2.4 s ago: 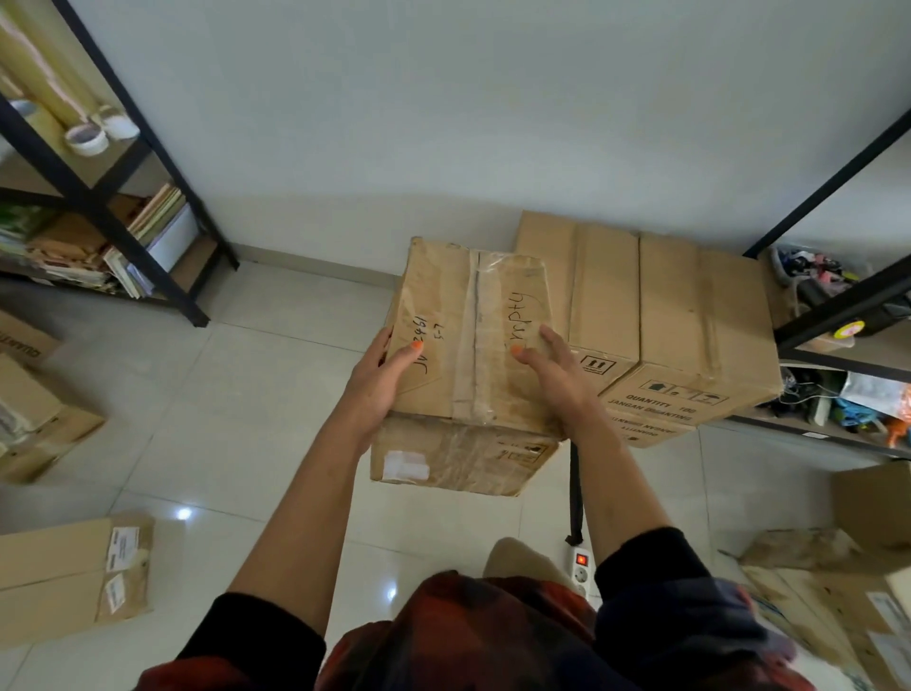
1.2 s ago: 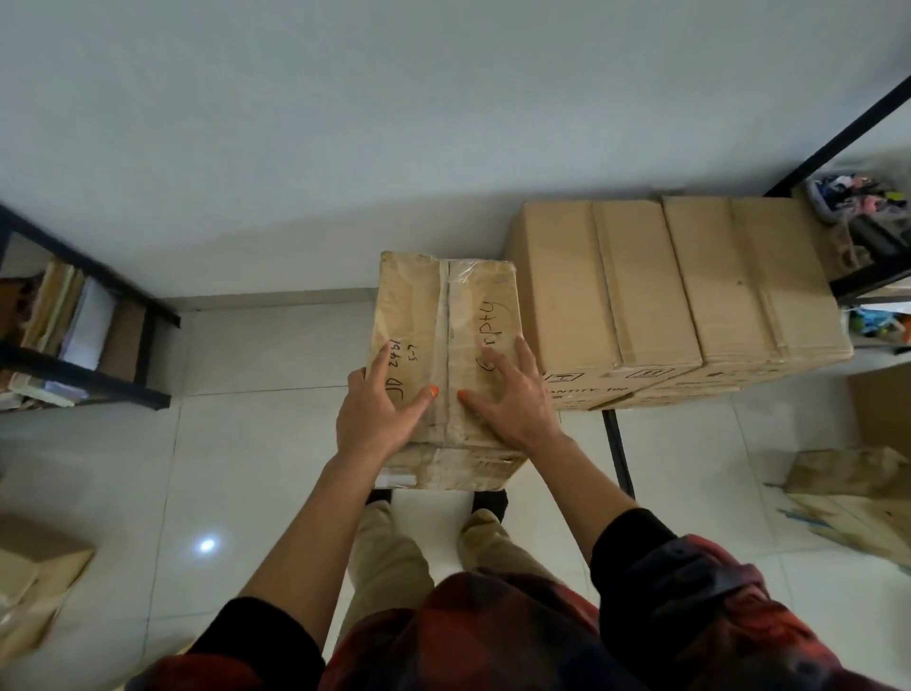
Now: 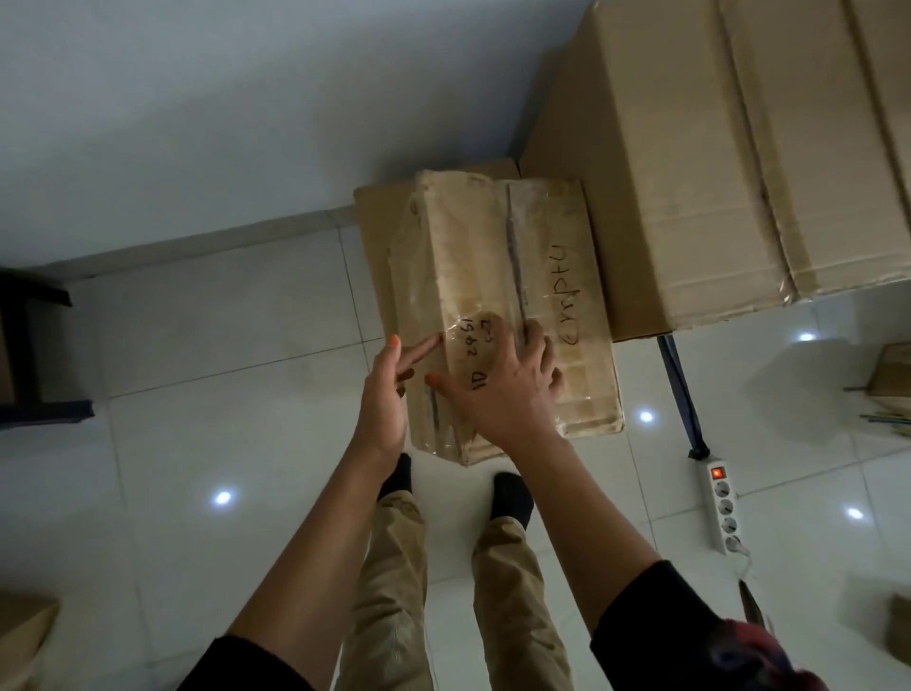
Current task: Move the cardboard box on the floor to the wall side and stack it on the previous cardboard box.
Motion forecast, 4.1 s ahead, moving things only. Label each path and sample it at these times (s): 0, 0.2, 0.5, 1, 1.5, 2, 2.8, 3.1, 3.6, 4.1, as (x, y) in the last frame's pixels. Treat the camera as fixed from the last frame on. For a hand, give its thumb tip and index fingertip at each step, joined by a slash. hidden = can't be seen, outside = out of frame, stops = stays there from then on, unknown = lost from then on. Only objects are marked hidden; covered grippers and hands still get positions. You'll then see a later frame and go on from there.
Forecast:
worn cardboard box marked "empty": (501, 313) (502, 317) (496, 324) (467, 288) (463, 257) (520, 262) (507, 229) (512, 228) (502, 250) (502, 250)
left hand: (389, 344)/(437, 345) (396, 355)/(420, 355) (420, 390)/(431, 398) (395, 364)/(402, 382) (443, 356)/(392, 336) (502, 347)/(455, 291) (491, 305)/(443, 250) (494, 332)/(459, 278) (592, 378)/(567, 314) (793, 517)/(724, 338)
right hand: (431, 369)/(496, 314) (440, 383)/(495, 316) (435, 395)/(479, 329) (455, 342)/(487, 286) (543, 286)/(563, 246) (527, 350)/(553, 302) (527, 315)/(542, 259) (539, 347)/(544, 303) (683, 372)/(664, 327) outside/(881, 419)

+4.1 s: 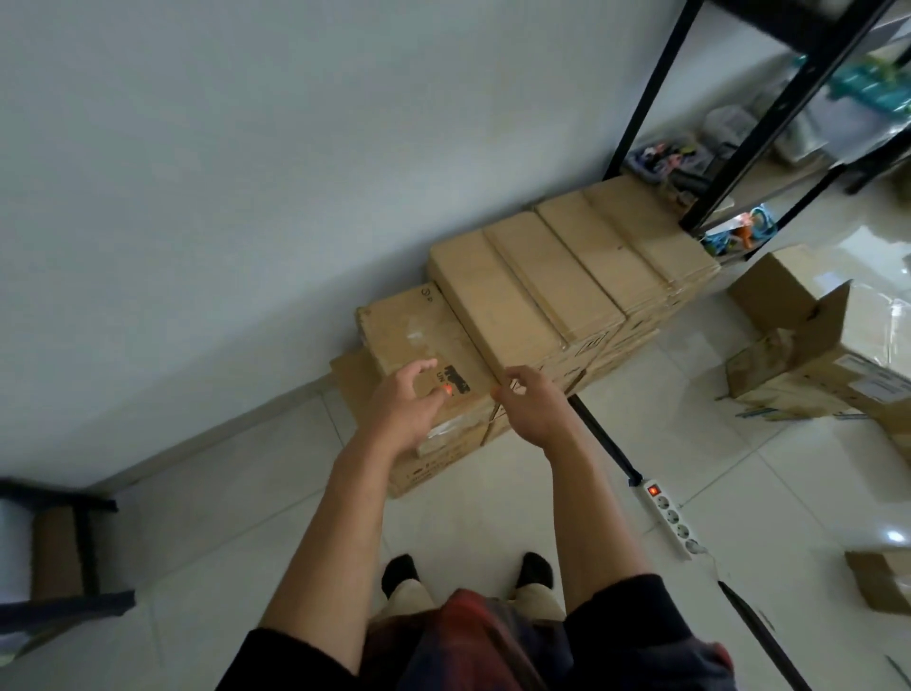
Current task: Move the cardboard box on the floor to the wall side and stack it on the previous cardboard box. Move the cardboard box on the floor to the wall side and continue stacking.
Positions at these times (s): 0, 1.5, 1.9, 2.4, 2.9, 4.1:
left hand: (449, 382)/(437, 354) (762, 384)/(716, 345) (889, 402)/(826, 365) outside outside outside
right hand: (498, 383)/(506, 367) (807, 387)/(811, 361) outside outside outside outside

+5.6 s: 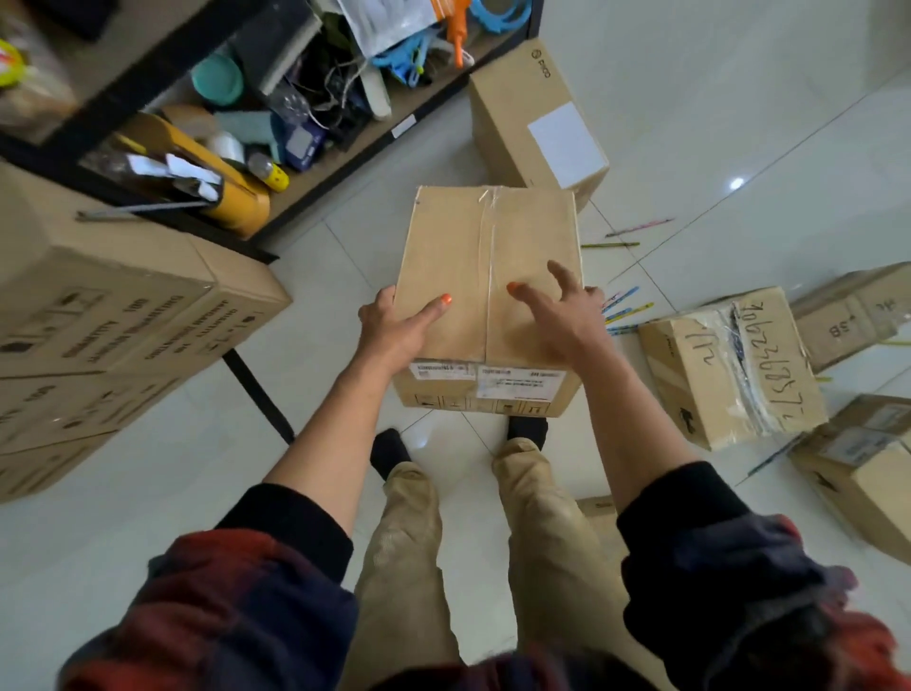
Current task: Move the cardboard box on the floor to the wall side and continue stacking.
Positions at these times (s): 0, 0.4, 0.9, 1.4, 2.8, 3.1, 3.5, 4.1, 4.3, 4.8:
brown cardboard box with white shipping labels: (488, 292) (397, 249) (214, 280) outside outside outside outside outside outside outside
left hand: (448, 292)/(393, 283) (305, 272)/(249, 259) outside outside outside outside outside outside outside outside
right hand: (507, 283)/(549, 260) (405, 256)/(466, 199) (46, 301)/(176, 170) outside outside outside outside outside outside outside

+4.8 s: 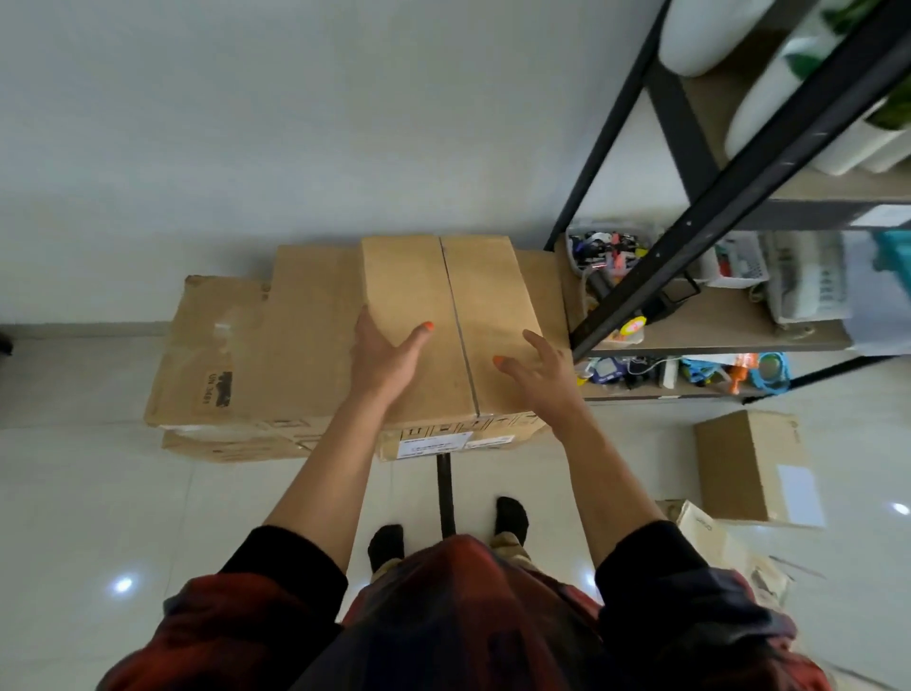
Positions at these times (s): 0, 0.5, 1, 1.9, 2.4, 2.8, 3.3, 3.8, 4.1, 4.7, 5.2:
brown cardboard box with white shipping labels: (450, 339) (514, 342) (523, 319) (521, 305) (523, 306) (520, 313) stops
left hand: (426, 318)/(363, 305) (532, 401)/(496, 336) (537, 406)/(518, 317) (529, 381)/(522, 318) (541, 382)/(526, 337) (550, 405)/(539, 382) (582, 461)/(569, 432) (752, 616)/(722, 569) outside/(776, 663) outside outside/(779, 678)
right hand: (498, 355)/(524, 332) (546, 443)/(571, 360) (583, 395)/(588, 349) (588, 375)/(587, 333) (586, 384)/(592, 354) (577, 412)/(590, 386) (606, 480)/(625, 456) (762, 611)/(774, 579) outside/(825, 675) outside outside

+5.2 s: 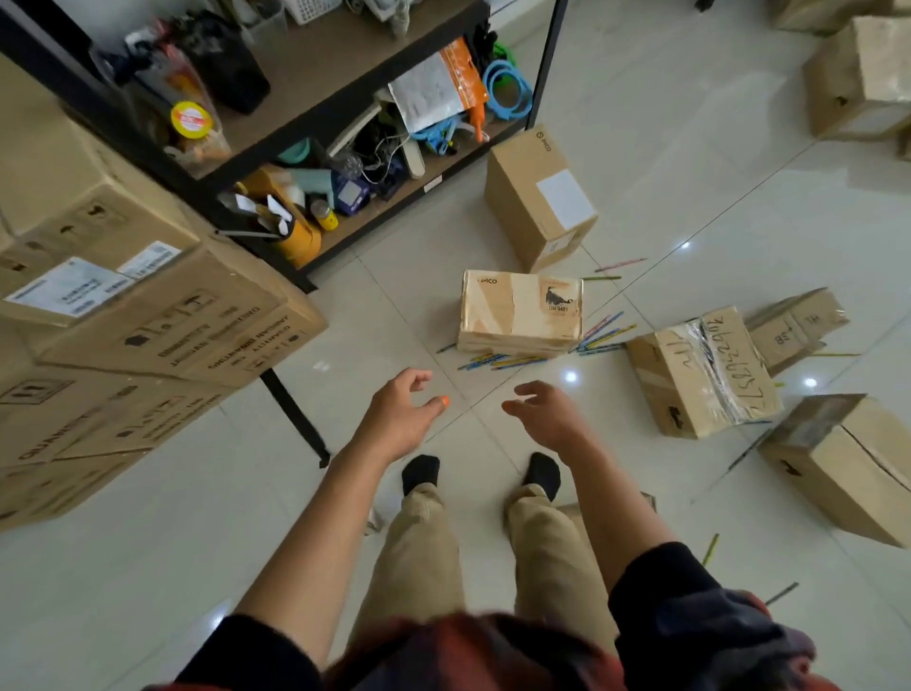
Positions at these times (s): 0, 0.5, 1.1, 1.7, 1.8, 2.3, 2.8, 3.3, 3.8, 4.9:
pale cardboard box with torn surface: (521, 312) (521, 312) (517, 315) (517, 317) (514, 313) (497, 313) (491, 334) (473, 340) (477, 330) (452, 294)
left hand: (445, 394)/(433, 372) (496, 361)/(491, 343) (502, 294)/(475, 273) (494, 291)/(460, 275) (488, 289)/(455, 274) (461, 284)/(432, 280) (469, 298)/(424, 289) (453, 302)/(400, 299) (466, 319)/(446, 318) (443, 297)/(412, 279)
right hand: (501, 402)/(513, 392) (535, 352)/(535, 344) (524, 297)/(532, 285) (546, 290)/(572, 282) (544, 288)/(569, 278) (526, 289)/(542, 283) (499, 319)/(527, 303) (488, 332)/(511, 322) (484, 340)/(505, 299) (458, 297)/(481, 265)

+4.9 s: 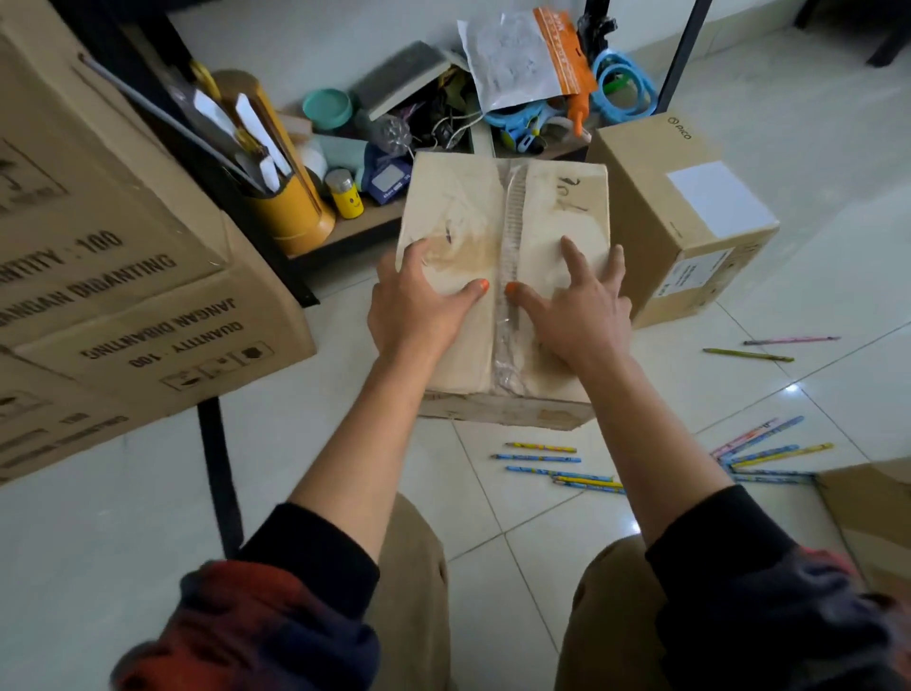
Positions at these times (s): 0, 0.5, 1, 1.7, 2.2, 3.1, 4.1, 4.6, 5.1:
pale cardboard box with torn surface: (505, 285) outside hidden hidden hidden hidden outside outside outside
left hand: (484, 278)/(432, 239) outside unknown
right hand: (515, 283)/(569, 237) outside unknown

